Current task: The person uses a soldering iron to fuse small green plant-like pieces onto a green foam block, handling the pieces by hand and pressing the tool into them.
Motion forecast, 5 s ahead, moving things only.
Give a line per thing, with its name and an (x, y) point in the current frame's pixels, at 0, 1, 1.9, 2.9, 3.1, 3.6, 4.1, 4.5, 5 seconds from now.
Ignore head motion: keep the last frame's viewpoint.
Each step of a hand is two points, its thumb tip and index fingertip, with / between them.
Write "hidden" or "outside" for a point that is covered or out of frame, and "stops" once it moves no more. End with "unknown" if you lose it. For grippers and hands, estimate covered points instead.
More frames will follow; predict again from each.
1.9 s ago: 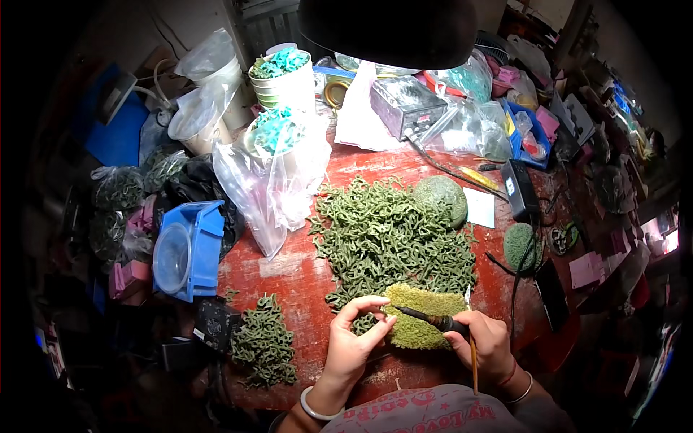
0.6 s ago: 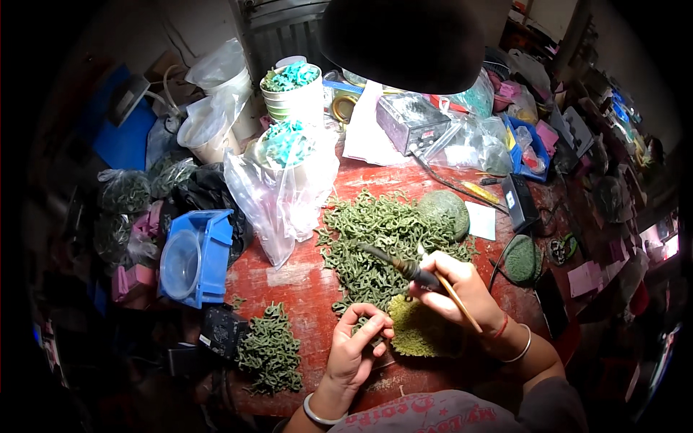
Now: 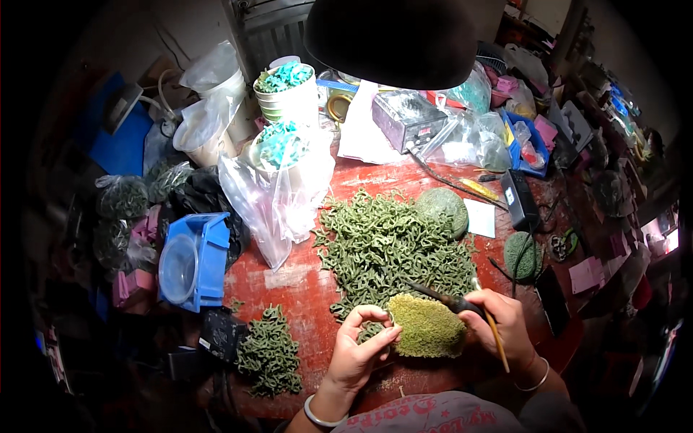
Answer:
black soldering iron: (453, 302) (453, 324) (427, 275) (397, 259) (408, 262) (405, 298) (461, 320) (460, 322) (449, 330)
craft knife with orange handle: (493, 328) (485, 345) (462, 305) (431, 280) (447, 285) (451, 316) (494, 345) (492, 346) (482, 352)
left hand: (393, 331)/(383, 317) (385, 326)/(380, 300) (395, 328)/(387, 305) (381, 324)/(380, 317) (380, 323)/(379, 316) (387, 328)/(380, 321) (394, 330)/(386, 310) (394, 332)/(388, 306) (400, 328)/(394, 310)
right hand: (458, 320)/(465, 306) (460, 335)/(471, 324) (435, 295)/(444, 284) (417, 274)/(417, 261) (425, 284)/(428, 266) (418, 330)/(419, 308) (471, 332)/(481, 323) (468, 334)/(480, 326) (453, 343)/(464, 332)

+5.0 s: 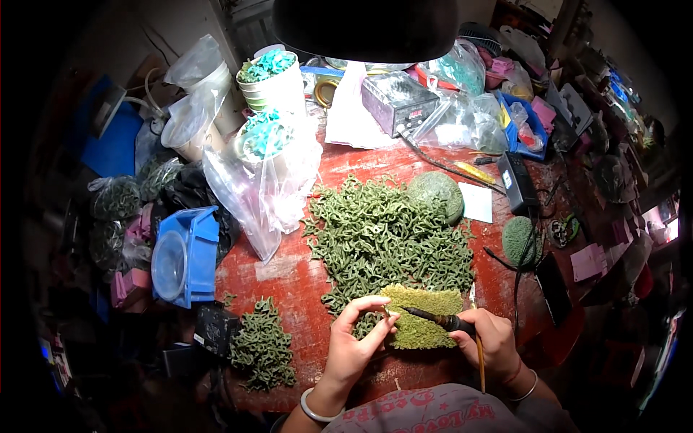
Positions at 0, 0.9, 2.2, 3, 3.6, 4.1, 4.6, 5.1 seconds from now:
black soldering iron: (444, 320) (447, 284) (388, 294) (458, 312) (451, 316) (445, 318) (444, 317) (462, 313)
craft knife with orange handle: (479, 344) (480, 311) (443, 312) (493, 338) (485, 339) (479, 344) (478, 344) (496, 339)
left hand: (393, 319)/(387, 300) (390, 322)/(383, 300) (390, 326)/(384, 312) (380, 317)/(372, 306) (382, 319)/(376, 297) stops
right hand: (448, 334)/(460, 323) (447, 303)/(458, 293) (410, 320)/(404, 302) (464, 324)/(477, 314) (456, 327)/(467, 318) (450, 331)/(462, 321) (448, 331)/(462, 321) (465, 327)/(478, 318)

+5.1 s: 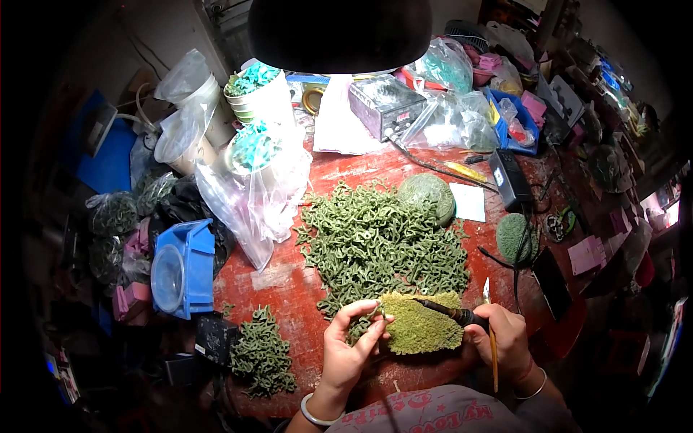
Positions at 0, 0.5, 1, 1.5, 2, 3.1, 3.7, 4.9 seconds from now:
black soldering iron: (457, 314) (459, 313) (458, 309) (424, 308) (422, 306) (416, 309) (418, 309) (389, 311)
craft knife with orange handle: (493, 339) (496, 338) (496, 335) (464, 334) (458, 331) (459, 336) (459, 334) (430, 333)
small black box with white label: (215, 340) (215, 340) (211, 336) (213, 340) (213, 340) (209, 335) (201, 338) (202, 337)
small bunch of green plant-like pieces: (364, 323) (310, 340) hidden hidden hidden hidden hidden hidden
left hand: (383, 323)/(375, 303) (329, 337)/(314, 317) (258, 348)/(239, 336) (364, 301)/(351, 286) (363, 300)/(356, 295) (224, 342)/(215, 322) (231, 334)/(225, 327) (376, 329)/(372, 311)
right hand: (461, 328)/(473, 319) (463, 327)/(475, 321) (467, 321)/(477, 316) (432, 321)/(443, 312) (423, 314)/(432, 308) (424, 320)/(436, 314) (426, 320)/(436, 313) (401, 333)/(405, 313)

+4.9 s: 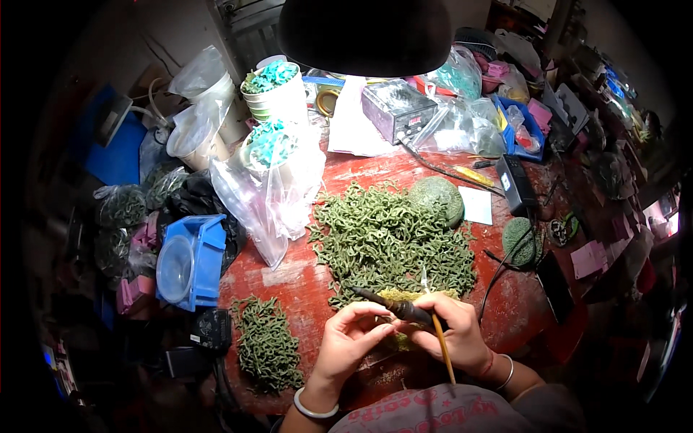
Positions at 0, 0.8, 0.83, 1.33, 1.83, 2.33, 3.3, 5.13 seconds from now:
black soldering iron: (398, 307) (447, 313) (448, 313) (439, 296) (403, 247) (397, 250) (385, 255) (432, 325)
craft knife with orange handle: (439, 329) (483, 339) (483, 339) (472, 322) (435, 273) (430, 271) (422, 273) (470, 349)
small bunch of green plant-like pieces: (390, 323) (378, 314) (379, 315) (372, 310) (362, 317) (364, 319) hidden (382, 323)
right hand: (410, 330)/(414, 310) (451, 327)/(463, 316) (451, 328)/(462, 316) (441, 310)/(450, 299) (425, 261)/(424, 250) (425, 254)/(417, 246) (412, 266)/(408, 251) (438, 337)/(448, 324)

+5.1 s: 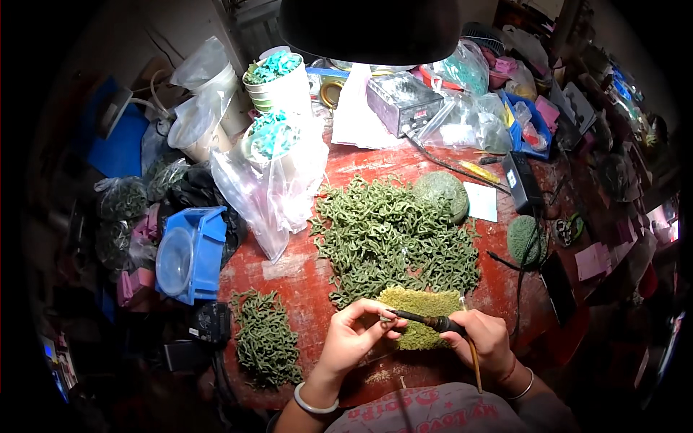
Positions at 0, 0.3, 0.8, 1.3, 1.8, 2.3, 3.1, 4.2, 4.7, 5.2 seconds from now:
black soldering iron: (435, 323) (434, 323) (433, 324) (455, 313) (450, 290) (398, 246) (398, 254) (455, 314) (442, 320) (453, 315)
craft knife with orange handle: (472, 349) (472, 349) (472, 350) (489, 341) (484, 323) (434, 272) (443, 287) (488, 341) (476, 346) (485, 341)
small bunch of green plant-like pieces: (384, 319) (386, 319) (387, 320) (375, 318) (378, 314) (373, 312) (365, 310) (379, 314) stops
left hand: (389, 320)/(391, 312) (390, 318)/(393, 311) (390, 319)/(395, 311) (393, 321)/(389, 303) (392, 319)/(387, 295) (389, 316)/(385, 297) (383, 310)/(376, 287) (393, 317)/(393, 298) stops
right hand: (440, 335)/(451, 322) (440, 337)/(450, 324) (440, 337)/(451, 324) (464, 326)/(476, 316) (456, 308)/(462, 300) (410, 271)/(417, 252) (401, 289)/(409, 271) (458, 327)/(469, 313) (447, 332)/(456, 318) (463, 326)/(473, 316)

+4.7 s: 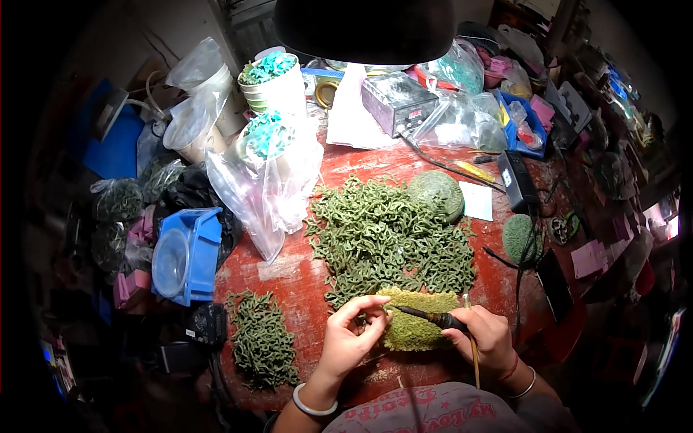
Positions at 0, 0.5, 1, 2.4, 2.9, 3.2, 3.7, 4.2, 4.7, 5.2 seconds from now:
black soldering iron: (439, 319) (449, 314) (394, 253) (441, 300) (437, 317) (435, 318) (451, 317) (422, 253) (415, 262) (399, 274)
craft knife with orange handle: (473, 345) (482, 340) (431, 278) (483, 331) (473, 345) (471, 346) (486, 344) (455, 280) (453, 290) (442, 304)
right hand: (444, 331)/(453, 317) (459, 325)/(469, 315) (416, 268)/(413, 256) (450, 312)/(458, 301) (442, 330)/(452, 315) (441, 331)/(450, 316) (453, 330)/(464, 316) (435, 275)/(436, 260) (424, 279)/(426, 266) (397, 311)/(402, 297)

